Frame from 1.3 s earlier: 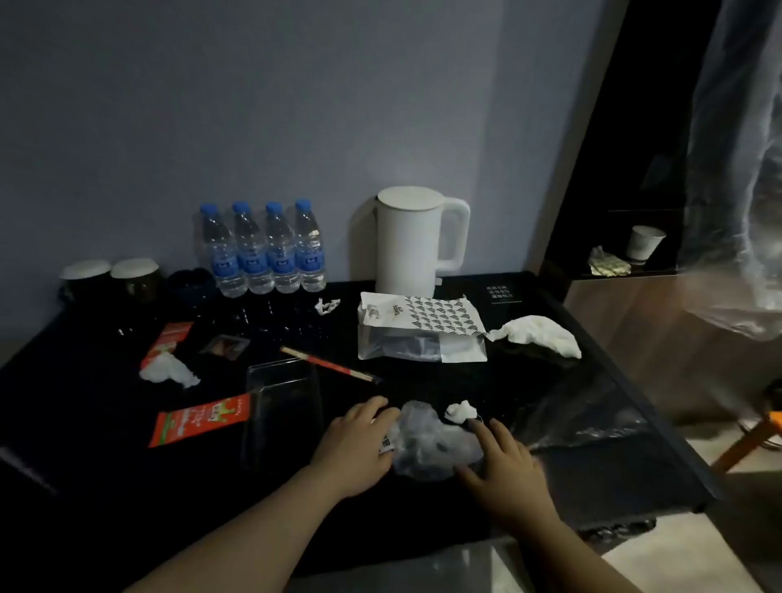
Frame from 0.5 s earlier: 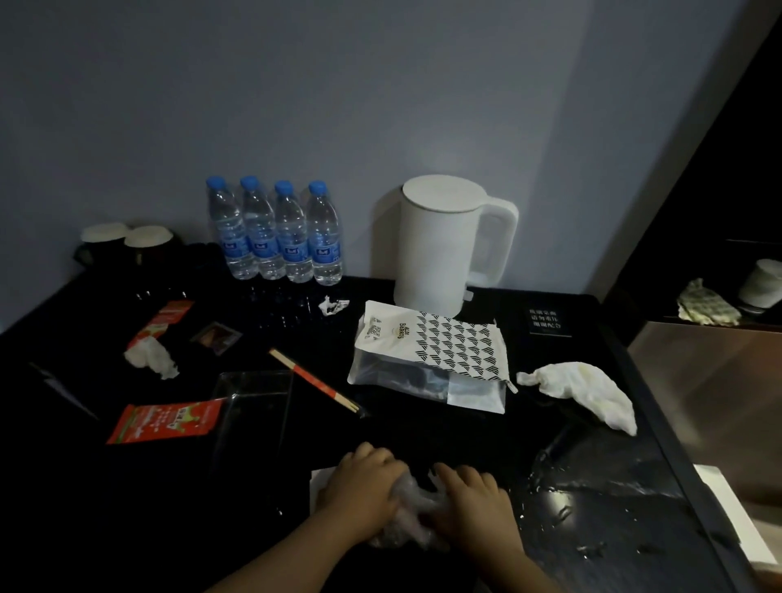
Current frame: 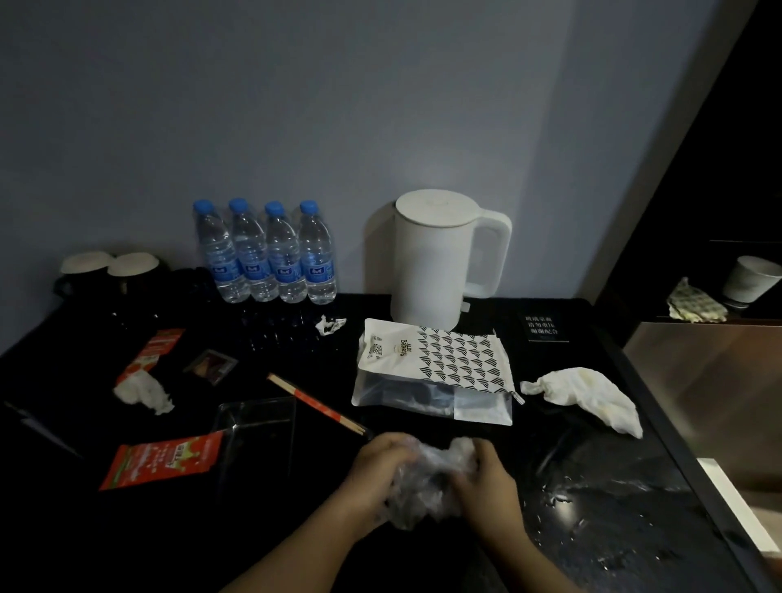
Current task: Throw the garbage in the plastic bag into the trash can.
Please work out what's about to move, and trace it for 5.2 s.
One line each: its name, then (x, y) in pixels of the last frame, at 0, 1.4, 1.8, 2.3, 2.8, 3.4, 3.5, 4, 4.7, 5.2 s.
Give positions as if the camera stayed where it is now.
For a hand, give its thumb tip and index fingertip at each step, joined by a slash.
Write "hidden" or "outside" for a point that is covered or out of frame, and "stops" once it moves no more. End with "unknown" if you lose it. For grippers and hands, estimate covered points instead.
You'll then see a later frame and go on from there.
crumpled clear plastic bag with tissue wad: (425, 482) (404, 446) (380, 351) (382, 334) (385, 319) (430, 369) (438, 391) (614, 568) (689, 484) (747, 448)
small printed paper scrap: (330, 325) (330, 325) (330, 325) (338, 305) (347, 282) (415, 337) (421, 356) (582, 518) (660, 479) (726, 443)
left hand: (415, 455)/(421, 448) (379, 416)/(383, 413) (345, 336)/(353, 331) (338, 338)/(348, 319) (351, 288)/(356, 271) (441, 335)/(427, 311) (448, 360)/(427, 327) (571, 483)/(623, 513) (655, 461)/(658, 446) (713, 431)/(709, 414)
right hand: (442, 465)/(451, 445) (404, 421)/(409, 413) (396, 328)/(400, 322) (393, 307)/(393, 303) (399, 295)/(398, 295) (448, 343)/(444, 330) (456, 368)/(459, 355) (601, 505)/(606, 501) (663, 459)/(671, 446) (721, 433)/(706, 413)

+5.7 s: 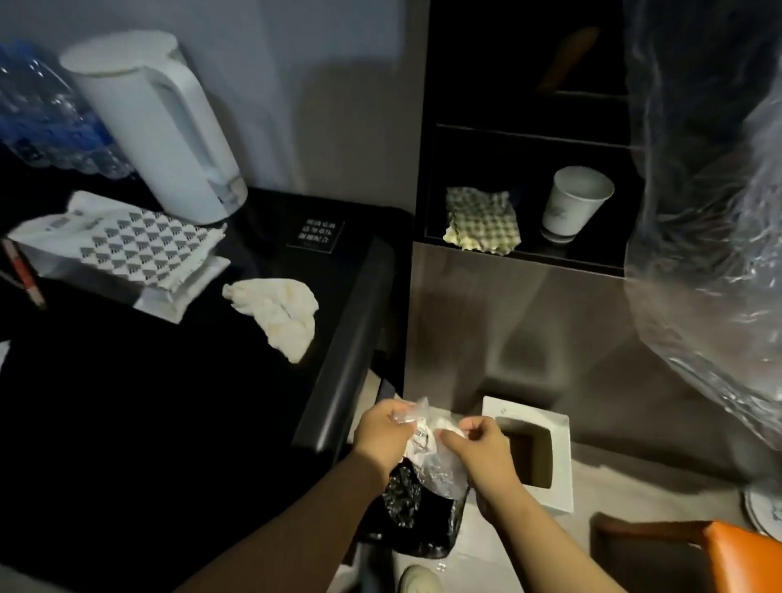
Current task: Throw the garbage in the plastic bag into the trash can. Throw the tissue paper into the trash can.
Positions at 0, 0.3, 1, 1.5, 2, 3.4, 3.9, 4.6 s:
crumpled clear plastic bag with tissue wad: (436, 452) (432, 470) (416, 493) hidden hidden hidden hidden hidden
small printed paper scrap: (420, 439) (413, 462) hidden hidden hidden hidden hidden hidden
large stained white tissue: (279, 311) (279, 311) (279, 311) (279, 311) (279, 311) (187, 243) outside outside
left hand: (410, 426)/(418, 420) (406, 449)/(405, 451) (399, 444)/(398, 439) (303, 355)/(310, 349) (115, 354)/(136, 343) (94, 246)/(107, 243) outside outside
right hand: (434, 432)/(452, 427) (444, 454)/(456, 455) (440, 452)/(441, 456) (348, 371)/(350, 372) (148, 374)/(160, 369) (175, 226)/(186, 224) outside outside

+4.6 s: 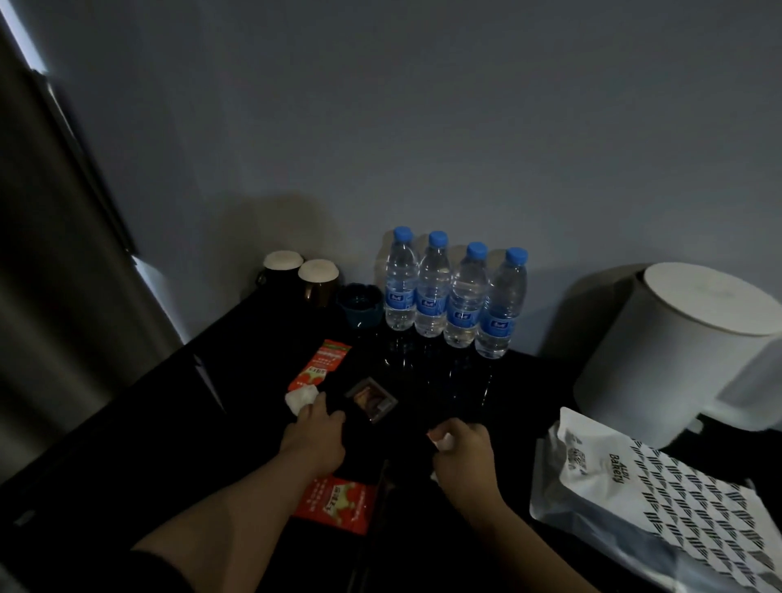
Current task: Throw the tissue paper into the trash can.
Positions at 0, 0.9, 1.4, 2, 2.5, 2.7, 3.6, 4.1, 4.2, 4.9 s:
large stained white tissue: (442, 443) (410, 426) (363, 404) (422, 434) (714, 582) outside outside outside outside outside
small crumpled white tissue: (302, 399) (319, 410) (355, 378) (427, 418) (674, 545) outside outside outside outside hidden
narrow red snack wrapper: (319, 366) (336, 389) stops
left hand: (339, 437)/(343, 403) (327, 408)/(317, 408) (356, 373)/(345, 366) (427, 430)/(412, 411) (667, 512)/(673, 533) outside outside outside outside outside
right hand: (449, 454)/(431, 440) (410, 417)/(400, 409) (376, 356)/(371, 364) (422, 436)/(427, 414) (685, 575)/(710, 579) outside outside outside outside outside

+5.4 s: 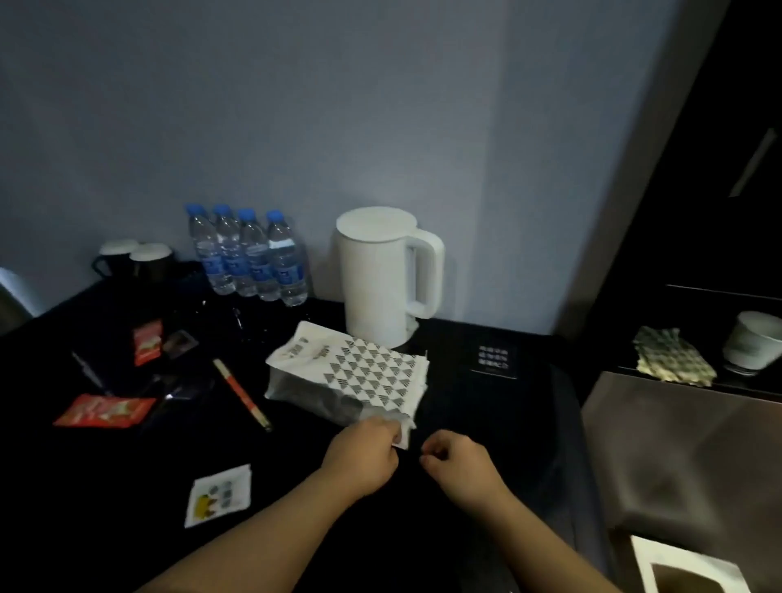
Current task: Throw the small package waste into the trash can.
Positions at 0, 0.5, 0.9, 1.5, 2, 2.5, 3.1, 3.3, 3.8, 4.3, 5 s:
white sachet with yellow cartoon: (219, 495) (219, 495) (233, 492) (232, 484) (257, 472) (203, 405) (135, 367) (129, 368) (164, 356) (202, 336) (196, 339)
left hand: (391, 438)/(400, 431) (268, 466)/(278, 434) (229, 512)/(240, 466) (233, 502)/(225, 471) (264, 479)/(258, 466) (210, 411)/(201, 401) (105, 406)/(134, 403) (110, 414)/(140, 399) (149, 360)/(170, 355) (185, 355)/(206, 344) (166, 344)/(180, 344)
right hand: (423, 454)/(415, 450) (313, 476)/(319, 464) (304, 501)/(317, 474) (299, 522)/(315, 472) (271, 467)/(266, 467) (227, 405)/(220, 406) (163, 362)/(155, 364) (159, 362)/(149, 365) (188, 352)/(179, 356) (222, 338)/(216, 340) (218, 341)/(211, 343)

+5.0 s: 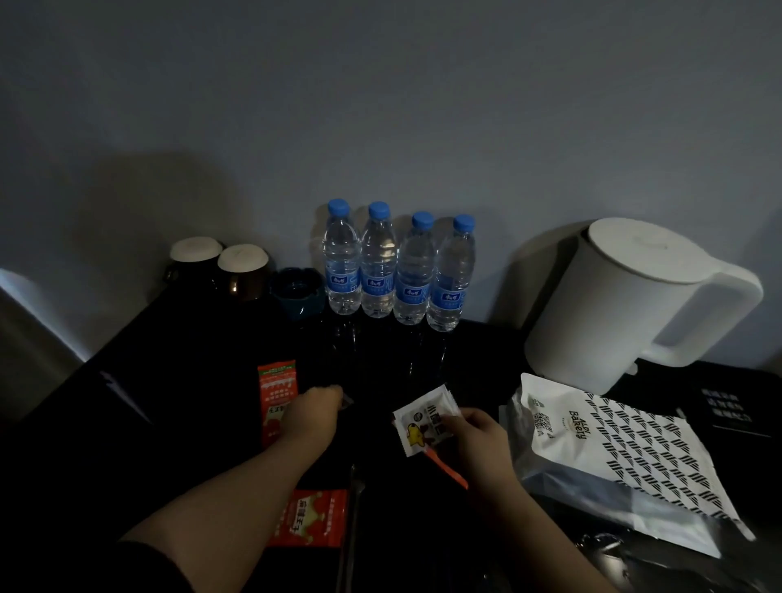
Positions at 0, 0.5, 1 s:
white sachet with yellow cartoon: (428, 421) (427, 437) (475, 490)
small clear sauce packet: (343, 400) (406, 397) (468, 478)
left hand: (327, 404)/(338, 399) (384, 418)/(398, 419) (449, 497)/(469, 493)
right hand: (444, 416)/(439, 421) (442, 437)/(435, 440) (465, 490)/(456, 480)

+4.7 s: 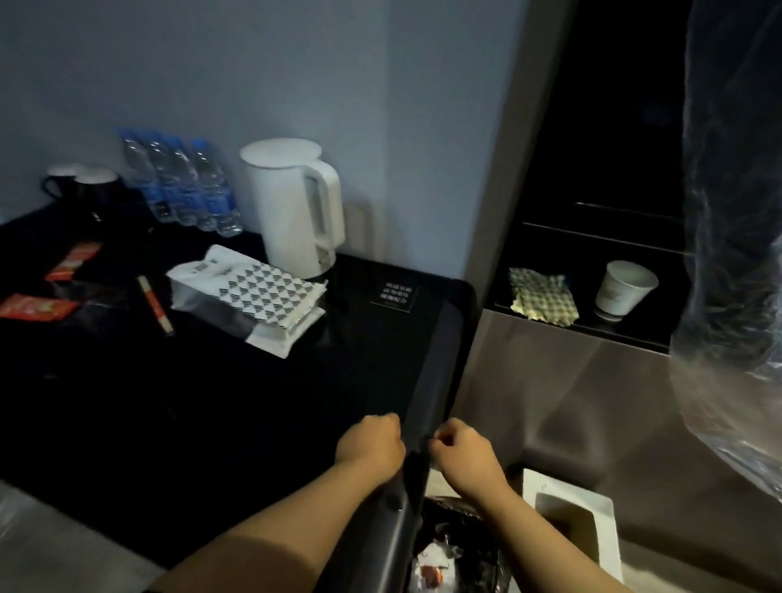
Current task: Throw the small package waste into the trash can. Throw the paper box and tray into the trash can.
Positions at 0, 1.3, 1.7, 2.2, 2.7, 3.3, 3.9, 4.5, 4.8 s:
white patterned bakery bag: hidden (222, 282) (241, 286) (241, 296) (238, 307) (225, 334) (227, 342) stops
left hand: (396, 431)/(394, 430) (165, 304)/(180, 287) (207, 311)/(213, 278) (194, 305)/(208, 282) (177, 313)/(191, 294) (176, 317)/(183, 299) (174, 333)/(186, 308) (191, 306)/(197, 305) (178, 311)/(183, 292)
right hand: (430, 437)/(433, 442) (209, 322)/(222, 300) (225, 330)/(237, 297) (224, 348)/(240, 317) (222, 331)/(247, 309) (203, 339)/(223, 318) (197, 351)/(216, 329) (187, 355)/(213, 341) (201, 359)/(215, 337)

